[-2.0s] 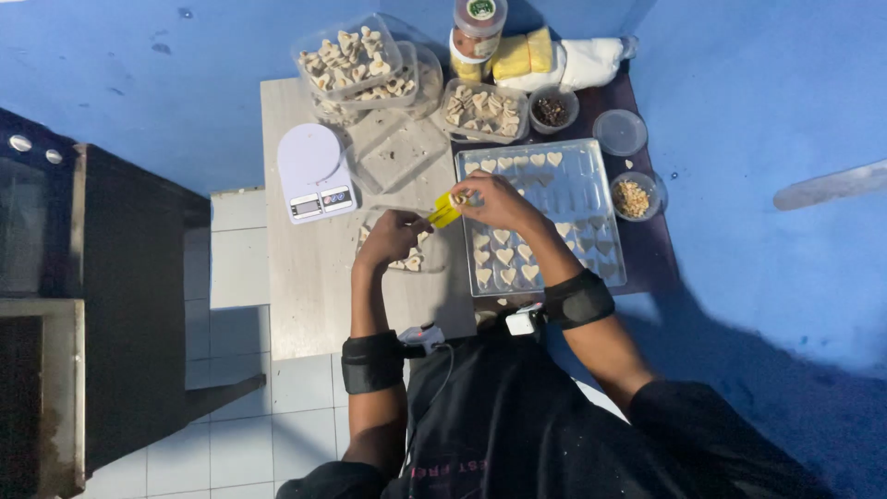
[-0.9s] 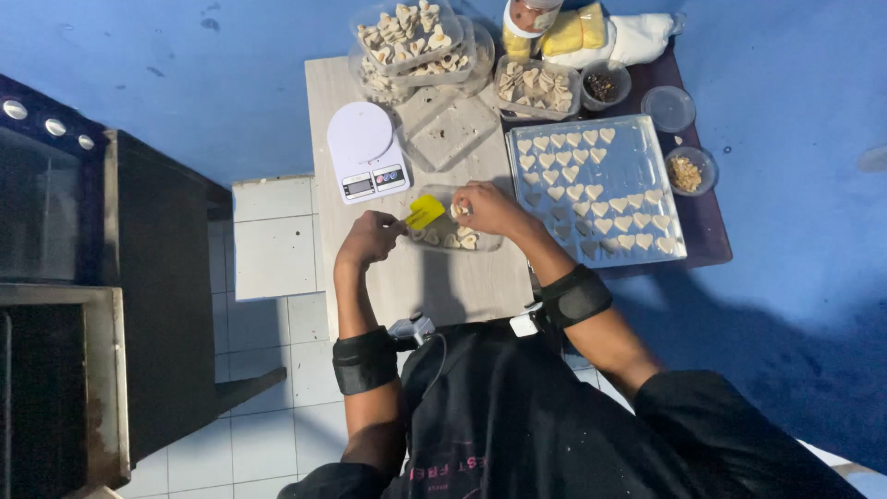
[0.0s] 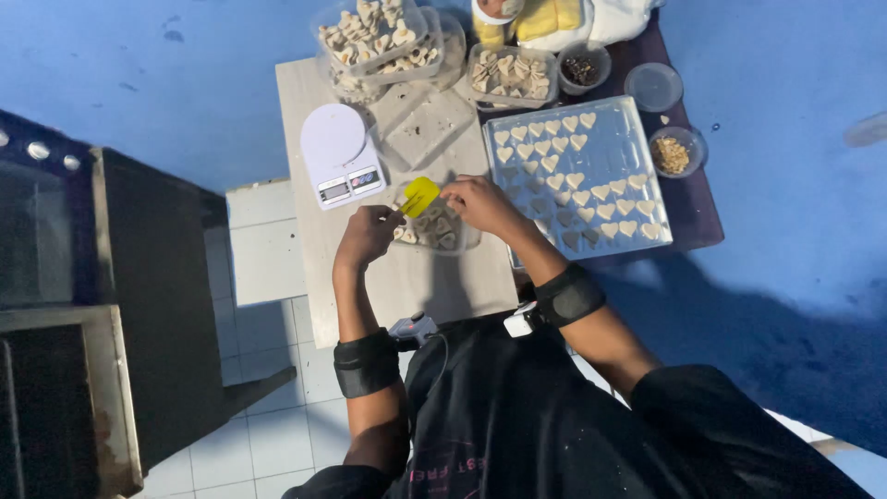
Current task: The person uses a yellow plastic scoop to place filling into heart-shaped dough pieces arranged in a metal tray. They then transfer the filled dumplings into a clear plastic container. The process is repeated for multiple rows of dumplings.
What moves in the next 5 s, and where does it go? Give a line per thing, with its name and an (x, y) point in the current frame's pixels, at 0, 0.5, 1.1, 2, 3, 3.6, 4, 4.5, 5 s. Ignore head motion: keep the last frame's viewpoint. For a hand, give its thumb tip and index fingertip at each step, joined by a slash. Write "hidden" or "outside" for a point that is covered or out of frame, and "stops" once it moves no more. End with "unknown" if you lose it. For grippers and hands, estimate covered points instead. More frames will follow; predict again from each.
yellow plastic spatula: (416, 198) (532, 172) (650, 139) (624, 137) (641, 148) (631, 136) (630, 124) (607, 132) (579, 157)
left hand: (399, 215)/(396, 223) (508, 186)/(505, 191) (624, 152)/(619, 158) (604, 155)/(596, 162) (622, 167)/(612, 170) (609, 153)/(603, 162) (615, 136)/(606, 147) (590, 146)/(584, 154) (561, 166)/(553, 173)
right hand: (451, 203)/(444, 196) (582, 165)/(582, 156) (692, 164)/(694, 151) (702, 162)/(699, 149) (705, 161)/(697, 157) (708, 128)/(707, 121) (637, 138)/(633, 133) (632, 137)/(632, 133) (620, 131)/(619, 128)

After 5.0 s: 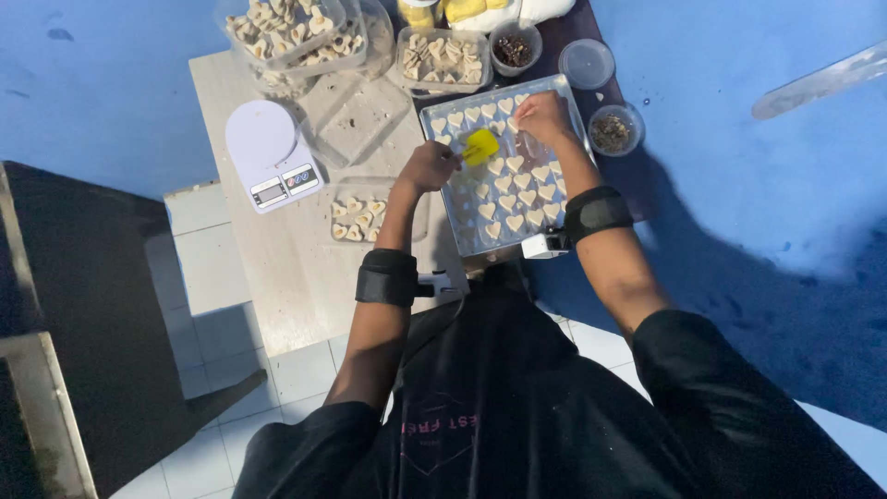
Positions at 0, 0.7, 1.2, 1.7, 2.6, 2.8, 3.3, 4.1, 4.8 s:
yellow plastic spatula: (477, 148) (481, 151) (483, 148) (482, 155) (321, 191) (289, 202) (260, 214) (315, 182) (501, 165)
heart-shaped dough piece: hidden hidden hidden (495, 139) (365, 182) (337, 200) hidden hidden hidden
left hand: (460, 159)/(456, 165) (463, 160)/(461, 168) (472, 160)/(462, 170) (464, 162)/(465, 174) (306, 215)/(317, 226) (271, 223)/(283, 234) (242, 233)/(253, 242) (293, 204)/(302, 211) (470, 183)/(474, 191)
right hand: (518, 121)/(517, 117) (502, 130)/(505, 121) (497, 129)/(489, 122) (496, 145)/(494, 136) (364, 188)/(362, 179) (335, 206)/(334, 198) (311, 205)/(310, 202) (364, 174)/(371, 172) (556, 160)/(555, 159)

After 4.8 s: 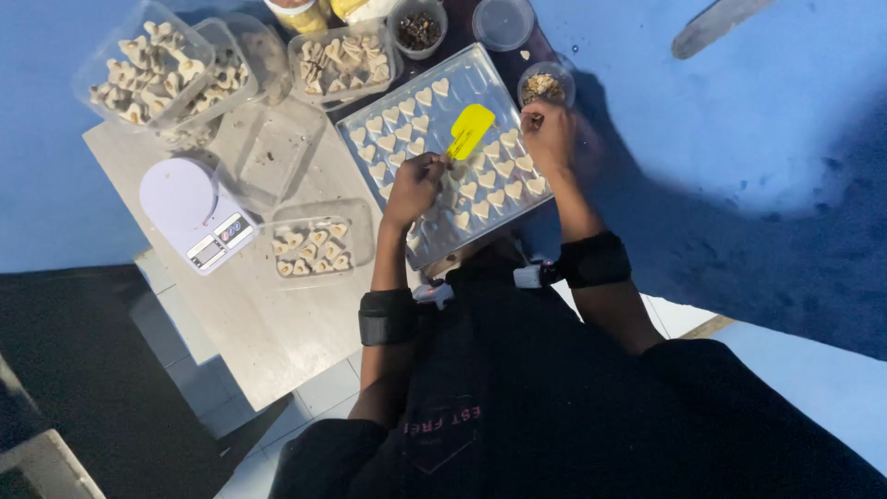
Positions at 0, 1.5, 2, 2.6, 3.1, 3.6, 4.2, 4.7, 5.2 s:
yellow plastic spatula: (468, 133) (548, 68) (486, 90) (482, 88) (479, 80) (479, 76) (472, 76) (475, 85) (468, 94)
heart-shaped dough piece: (421, 123) (421, 123) (421, 123) hidden hidden hidden hidden hidden (484, 83)
left hand: (442, 159)/(449, 167) (528, 92)/(527, 101) (470, 112)/(470, 123) (466, 97)/(466, 109) (460, 89)/(463, 101) (457, 83)/(456, 98) (450, 81)/(448, 97) (456, 91)/(453, 106) (446, 96)/(446, 111)
right hand: (525, 114)/(523, 112) (571, 74)/(570, 66) (512, 60)/(511, 57) (479, 65)/(477, 61) (486, 61)/(479, 51) (484, 60)/(483, 52) (489, 67)/(489, 55) (490, 71)/(493, 64) (489, 75)/(484, 69)

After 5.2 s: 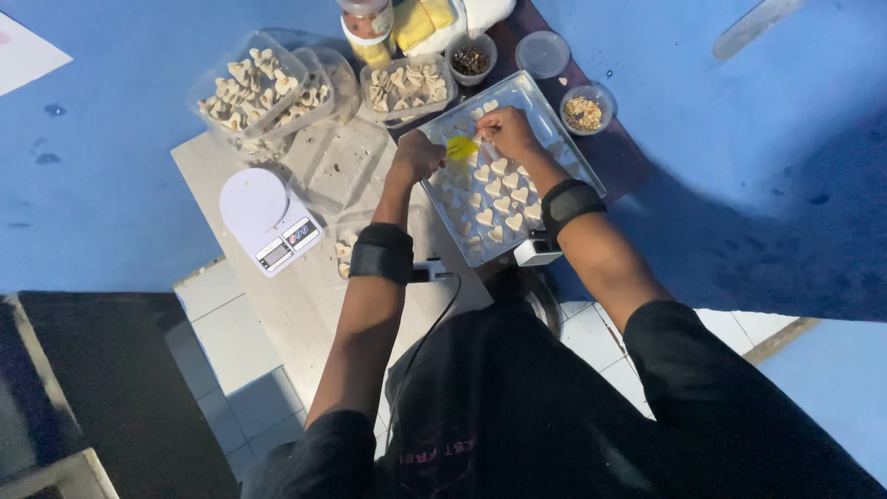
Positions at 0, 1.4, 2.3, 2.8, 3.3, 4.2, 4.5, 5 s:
yellow plastic spatula: (460, 148) (464, 161) (383, 238) (348, 278) (319, 296) (358, 255) (451, 208) (560, 144)
heart-shaped dough piece: (477, 139) (484, 147) (395, 222) (353, 262) (345, 268) hidden hidden hidden
left hand: (440, 150)/(439, 163) (445, 170)/(440, 180) (357, 259)/(361, 272) (328, 304)/(338, 313) (302, 324)/(312, 331) (337, 279)/(344, 289) (423, 227)/(425, 233) (533, 160)/(529, 169)
right hand: (483, 131)/(478, 126) (484, 150)/(483, 138) (409, 215)/(407, 203) (366, 251)/(366, 243) (358, 271)/(357, 260) (394, 230)/(392, 220) (507, 190)/(507, 182) (626, 129)/(628, 121)

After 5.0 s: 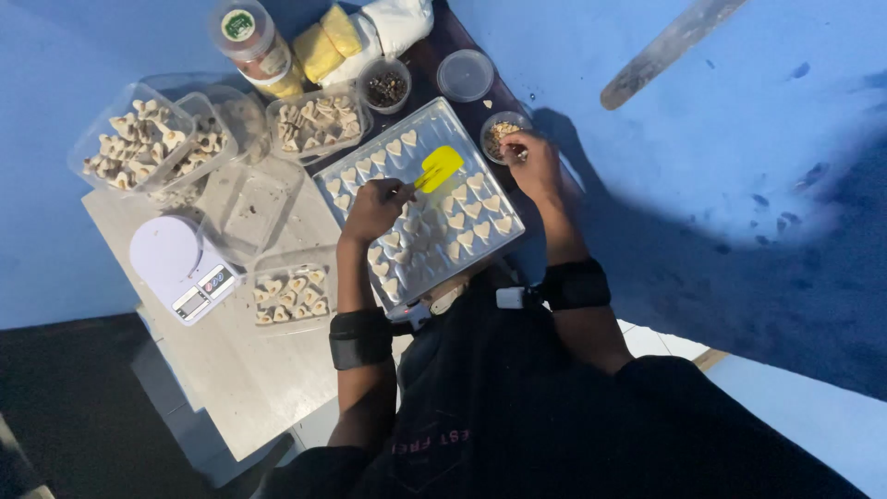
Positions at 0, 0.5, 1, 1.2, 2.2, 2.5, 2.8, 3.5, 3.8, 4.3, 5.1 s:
yellow plastic spatula: (435, 171) (448, 160) (444, 152) (445, 147) (445, 147) (445, 146) (433, 155) (431, 160) (447, 160) (462, 166) (444, 188)
left hand: (410, 189)/(410, 197) (425, 180)/(426, 191) (423, 178)/(425, 187) (423, 173)/(425, 183) (424, 170)/(425, 181) (423, 171)/(425, 182) (414, 180)/(415, 190) (411, 184)/(413, 194) (426, 180)/(424, 190) (440, 181)/(436, 191) (424, 197)/(420, 205)
right hand: (502, 149)/(503, 140) (514, 148)/(510, 140) (506, 155)/(504, 146) (506, 153)/(505, 144) (510, 148)/(504, 142) (503, 146)/(501, 140) (504, 147)/(502, 140) (509, 144)/(507, 135) (510, 137)/(509, 128) (482, 140)/(475, 133) (479, 171)/(473, 165)

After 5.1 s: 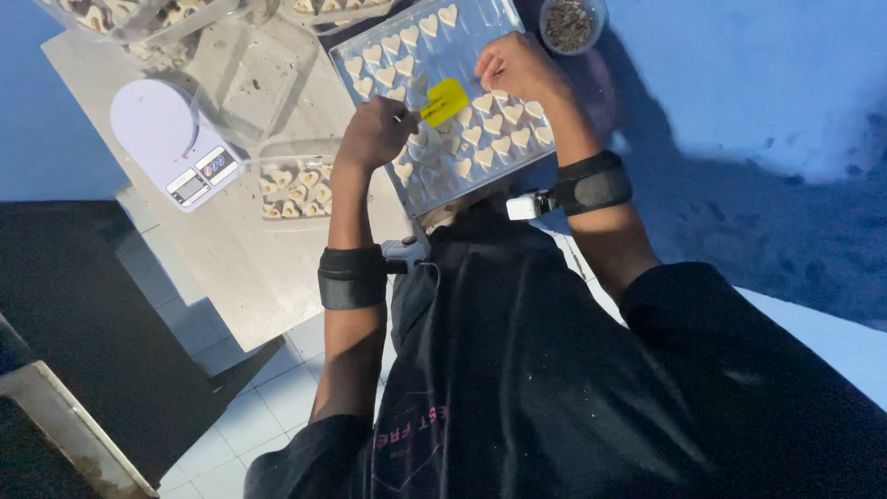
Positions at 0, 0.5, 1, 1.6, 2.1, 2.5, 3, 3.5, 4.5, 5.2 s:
yellow plastic spatula: (441, 104) (467, 105) (455, 84) (436, 71) (442, 57) (441, 57) (425, 50) (307, 42) (254, 136) (282, 183)
heart-shaped dough piece: (500, 96) (500, 96) (500, 96) (456, 52) (448, 34) (442, 34) (420, 27) (256, 26) (139, 151) (186, 203)
left hand: (416, 114)/(411, 123) (443, 116)/(434, 118) (433, 92)/(426, 99) (420, 83)/(410, 87) (425, 72)/(413, 75) (425, 71)/(413, 77) (410, 67)/(412, 79) (293, 63)/(305, 79) (238, 160)/(257, 173) (262, 204)/(277, 217)
right hand: (487, 82)/(481, 73) (501, 81)/(493, 70) (496, 66)/(486, 60) (467, 46)/(461, 38) (463, 44)/(454, 24) (461, 39)/(448, 31) (434, 36)/(431, 24) (314, 20)/(305, 5) (266, 113)/(226, 87) (298, 168)/(272, 155)

